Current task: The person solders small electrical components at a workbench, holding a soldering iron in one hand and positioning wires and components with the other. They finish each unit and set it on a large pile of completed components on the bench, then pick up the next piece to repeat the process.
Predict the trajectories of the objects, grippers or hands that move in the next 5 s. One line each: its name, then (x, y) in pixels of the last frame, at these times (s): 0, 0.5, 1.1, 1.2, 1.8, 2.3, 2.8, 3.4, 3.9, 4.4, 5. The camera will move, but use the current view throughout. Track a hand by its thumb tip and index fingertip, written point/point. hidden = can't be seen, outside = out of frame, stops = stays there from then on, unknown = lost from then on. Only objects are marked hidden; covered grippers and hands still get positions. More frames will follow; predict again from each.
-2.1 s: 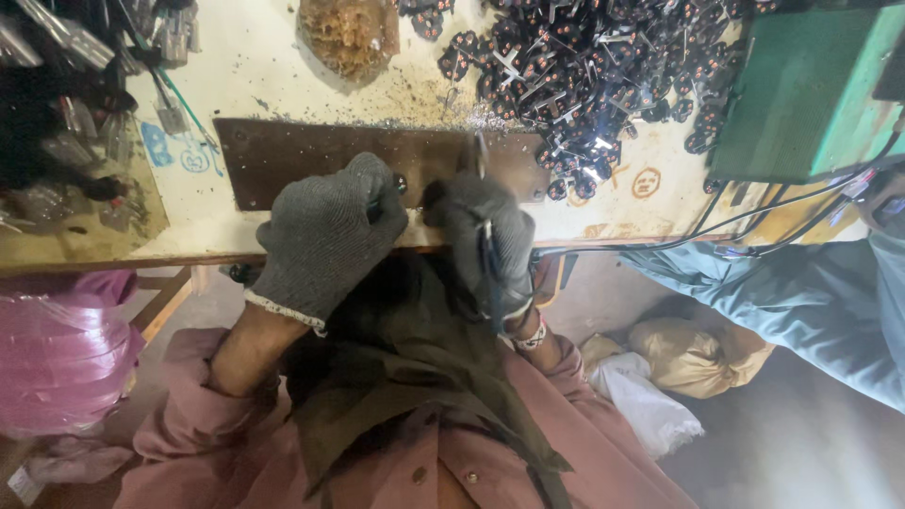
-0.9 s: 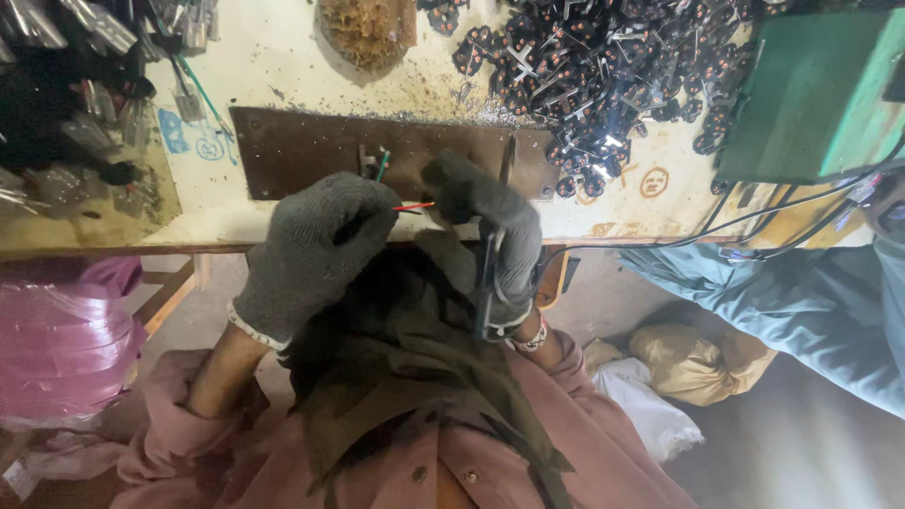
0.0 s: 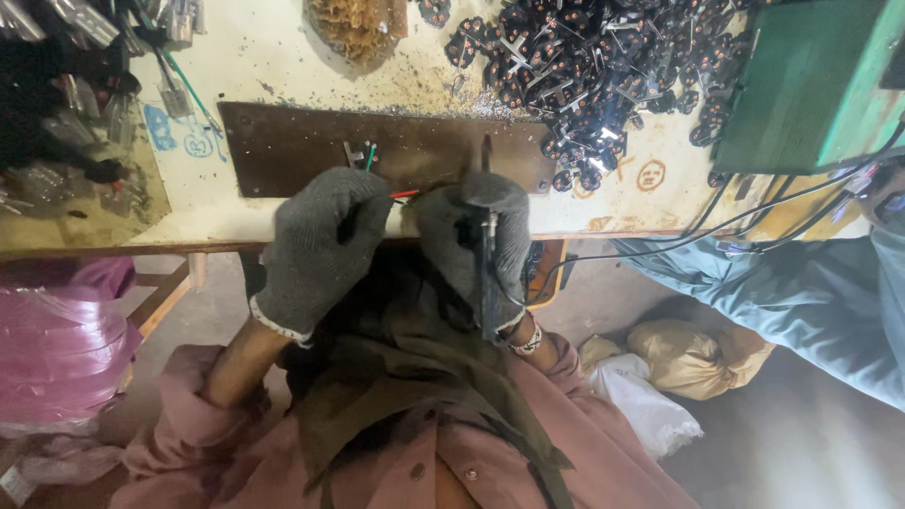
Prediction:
soldering iron with blue handle: (488, 233) (498, 222) (500, 219) (497, 222) (468, 224) (468, 218) (478, 254) (464, 262) (466, 259) (463, 257) (474, 255)
black cable with red and green wires and round contact disc: (379, 198) (404, 206) (264, 61) (292, 153) (398, 183) (399, 181) (397, 185) (392, 190) (388, 195) (391, 194) (395, 189)
left hand: (386, 204)/(381, 198) (406, 211)/(404, 205) (299, 59)/(296, 69) (334, 138)/(330, 138) (395, 194)/(393, 180) (391, 189)/(389, 183) (392, 178)/(387, 179) (400, 188)/(387, 192) (398, 183)/(394, 176) (399, 190)/(389, 190) (398, 198)/(388, 194)
right hand: (425, 217)/(473, 181) (432, 213)/(445, 189) (443, 188)/(448, 170) (434, 185)/(444, 166) (423, 198)/(438, 175) (405, 195)/(432, 164) (453, 239)/(454, 209) (428, 249)/(439, 225) (434, 239)/(447, 225) (428, 242)/(440, 223) (440, 237)/(451, 221)

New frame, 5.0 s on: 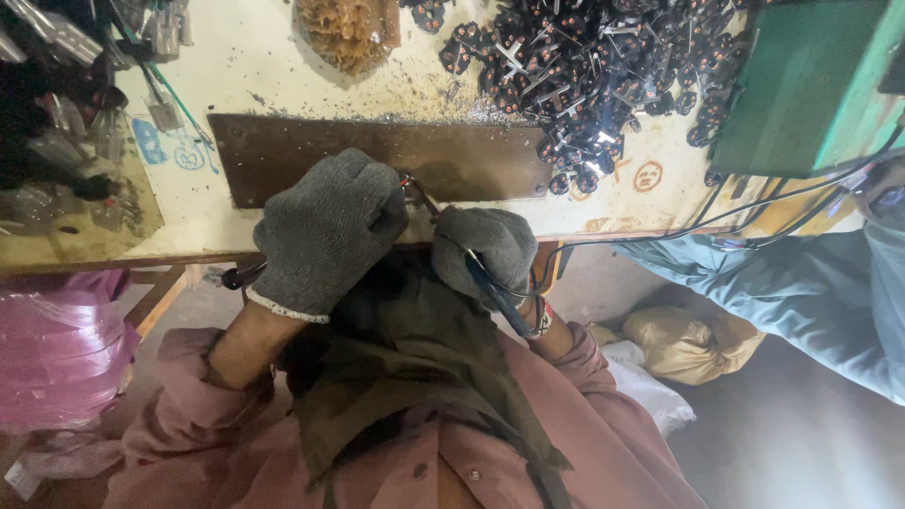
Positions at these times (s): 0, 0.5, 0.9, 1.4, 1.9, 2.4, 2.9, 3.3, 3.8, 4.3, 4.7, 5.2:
soldering iron with blue handle: (471, 259) (512, 233) (509, 190) (461, 243) (458, 218) (518, 221) (503, 215) (449, 258) (478, 231) (484, 237) (490, 250) (489, 241)
black cable with red and green wires and round contact disc: (390, 195) (366, 189) (364, 191) (376, 188) (392, 193) hidden hidden hidden hidden hidden hidden hidden
black cable with red and green wires: hidden hidden hidden hidden hidden hidden hidden (380, 239) (393, 231) (396, 237) (403, 218) (392, 251)
left hand: (394, 203)/(384, 201) (367, 188)/(362, 194) (367, 183)/(367, 188) (380, 189)/(377, 191) (373, 232)/(360, 201) (531, 89)/(565, 12) (8, 88)/outside (383, 272)/(384, 243) (378, 255)/(376, 227) (385, 261)/(381, 231) (375, 263)/(387, 227) (387, 260)/(389, 238)
right hand: (437, 240)/(448, 225) (478, 225)/(496, 209) (467, 136)/(480, 109) (449, 215)/(442, 189) (441, 182)/(457, 134) (483, 169)/(516, 154) (466, 167)/(474, 147) (438, 201)/(444, 181) (418, 231)/(428, 203) (410, 238)/(427, 210) (413, 233)/(417, 220) (421, 241)/(431, 218)

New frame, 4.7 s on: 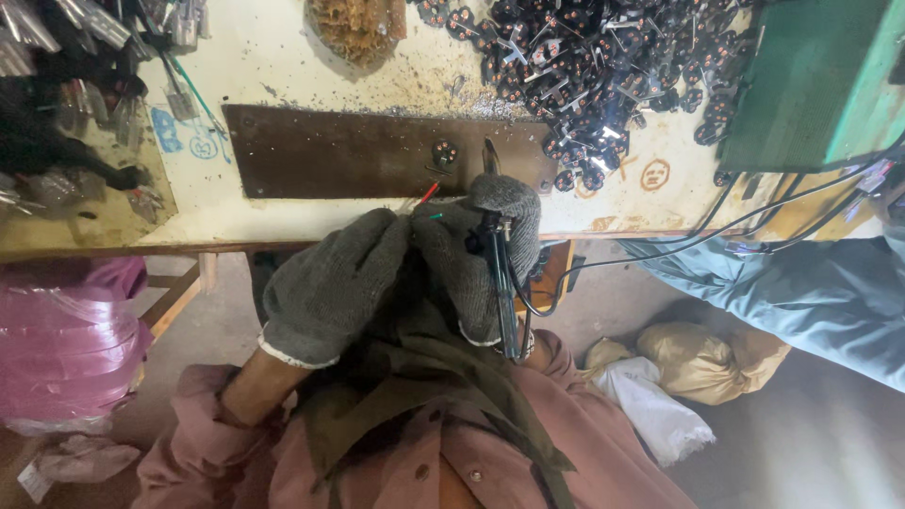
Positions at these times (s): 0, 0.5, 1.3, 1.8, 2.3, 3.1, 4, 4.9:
soldering iron with blue handle: (498, 247) (496, 238) (486, 216) (511, 213) (490, 249) (490, 249) (482, 244) (482, 238)
black cable with red and green wires: (412, 215) (400, 246) (309, 103) (377, 193) (382, 193) (394, 196) stops
small round black contact disc: (443, 154) (443, 154) (440, 162) (411, 165) stops
left hand: (383, 258)/(396, 221) (394, 254)/(397, 232) (341, 89)/(324, 89) (393, 191)/(381, 183) (399, 192)/(385, 185) (409, 196)/(397, 183) (410, 188)/(396, 179) (408, 184)/(397, 174)
right hand: (421, 230)/(425, 217) (429, 238)/(439, 215) (436, 180)/(460, 155) (466, 220)/(491, 171) (460, 237)/(466, 212) (459, 238)/(467, 221) (452, 232)/(460, 214) (450, 228)/(455, 207)

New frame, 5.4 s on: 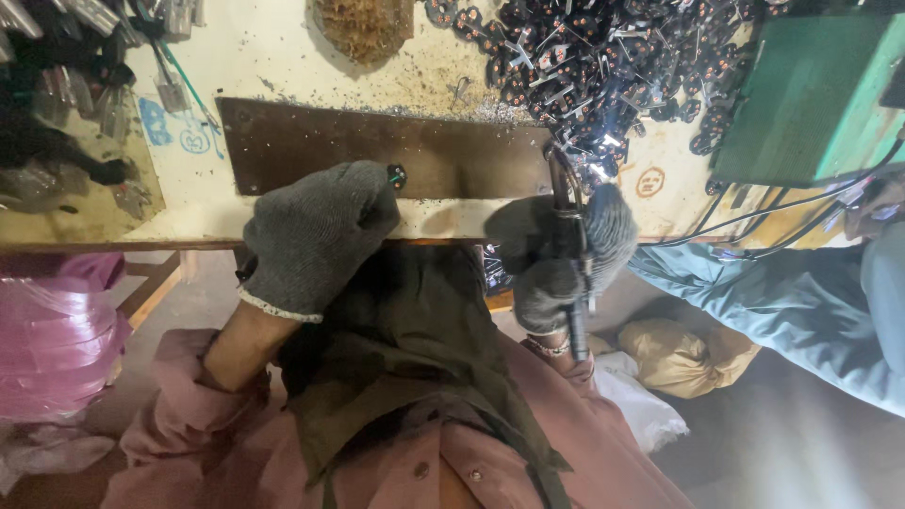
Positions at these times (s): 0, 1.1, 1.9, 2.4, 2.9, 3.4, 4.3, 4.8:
soldering iron with blue handle: (573, 247) (493, 235) (502, 232) (525, 248) (483, 232) (465, 232) (466, 221) (473, 220)
black cable with red and green wires: (379, 198) (388, 209) (400, 220) (336, 144) (372, 192) (398, 198) stops
small round black contact disc: (396, 177) (405, 176) (411, 185) (332, 88) (377, 155) hidden hidden hidden
left hand: (393, 191)/(379, 192) (395, 223)/(391, 198) (402, 235)/(404, 213) (350, 148)/(342, 147) (388, 190)/(383, 173) (394, 203)/(395, 189) (399, 200)/(393, 188) (400, 191)/(392, 189)
right hand: (528, 218)/(519, 194) (444, 230)/(446, 198) (445, 216)/(463, 192) (464, 205)/(481, 188) (431, 208)/(446, 181) (418, 204)/(433, 182) (407, 212)/(425, 171) (428, 207)/(443, 174)

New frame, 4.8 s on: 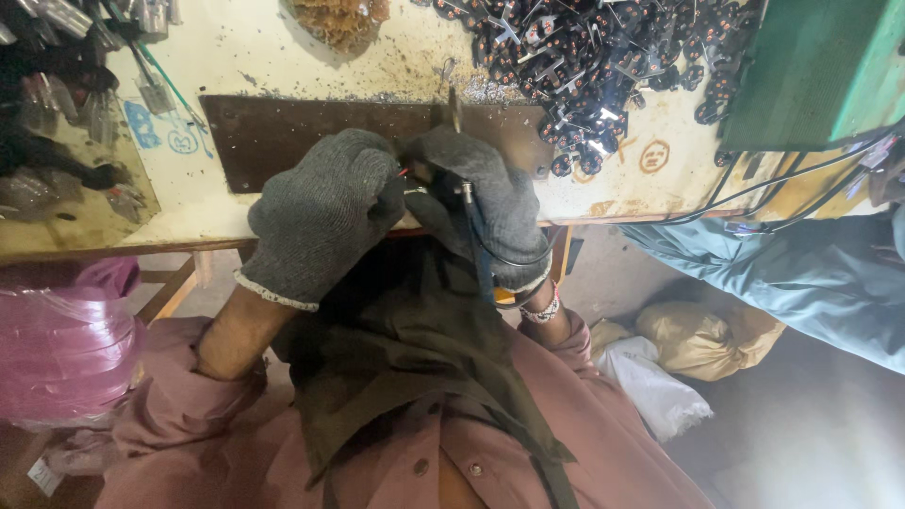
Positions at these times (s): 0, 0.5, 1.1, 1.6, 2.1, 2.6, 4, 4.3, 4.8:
soldering iron with blue handle: (470, 205) (472, 256) (466, 259) (472, 258) (481, 242) (476, 243) (532, 230) (498, 181) (428, 210)
black cable with red and green wires: (392, 180) (393, 182) (394, 184) (397, 182) (397, 181) (398, 182) (358, 185) stops
small round black contact disc: hidden (405, 168) (407, 168) (407, 168) (407, 168) (407, 168) (377, 162) stops
left hand: (393, 179)/(384, 177) (396, 180)/(381, 177) (402, 176)/(388, 185) (400, 189)/(386, 190) (401, 189)/(389, 183) (399, 193)/(391, 182) (362, 171)/(357, 177) (365, 172)/(358, 175) (376, 192)/(359, 187)
right hand: (424, 195)/(436, 159) (437, 237)/(444, 222) (438, 240)/(439, 220) (444, 239)/(448, 217) (450, 219)/(456, 209) (447, 222)/(458, 210) (474, 159)/(496, 145) (440, 159)/(468, 120) (418, 192)/(413, 160)

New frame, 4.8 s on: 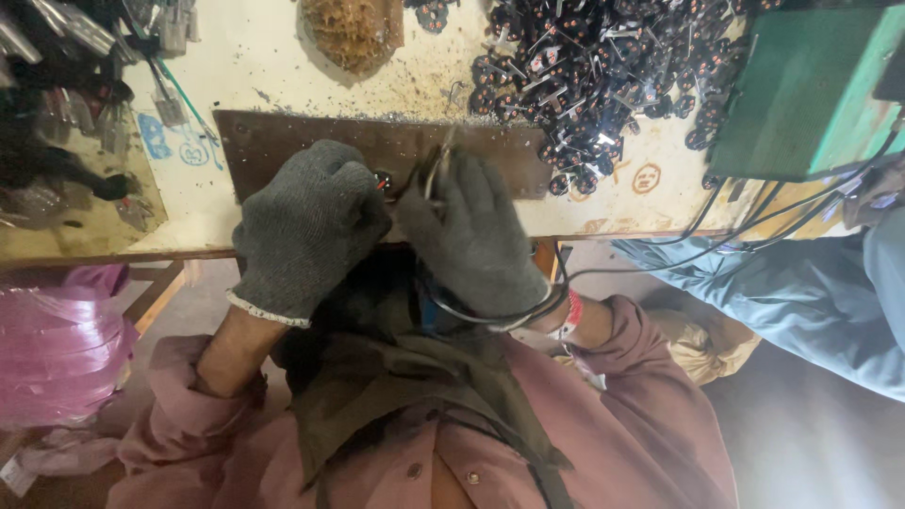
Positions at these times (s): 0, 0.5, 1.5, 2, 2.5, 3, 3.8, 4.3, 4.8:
soldering iron with blue handle: (431, 226) (545, 279) (553, 204) (530, 210) (515, 217) (501, 235) (478, 248) (496, 237) (500, 218)
black cable with red and green wires: (368, 195) (376, 208) (453, 50) hidden hidden hidden hidden hidden hidden
black cable with red and green wires: hidden hidden hidden hidden hidden (406, 234) (373, 225) (403, 235) (290, 127)
small round black contact disc: (382, 181) (393, 191) (569, 44) hidden hidden hidden hidden hidden hidden
left hand: (381, 206)/(366, 202) (385, 196)/(377, 202) (439, 82)/(417, 67) outside outside (395, 247)/(389, 236) (367, 233)/(369, 221) (395, 250)/(394, 238) (326, 104)/(304, 113)
right hand: (421, 208)/(419, 178) (520, 242)/(502, 218) (528, 178)/(552, 142) (507, 176)/(528, 155) (493, 175)/(495, 167) (460, 217)/(460, 210) (407, 242)/(428, 207) (430, 228)/(465, 192) (449, 186)/(478, 169)

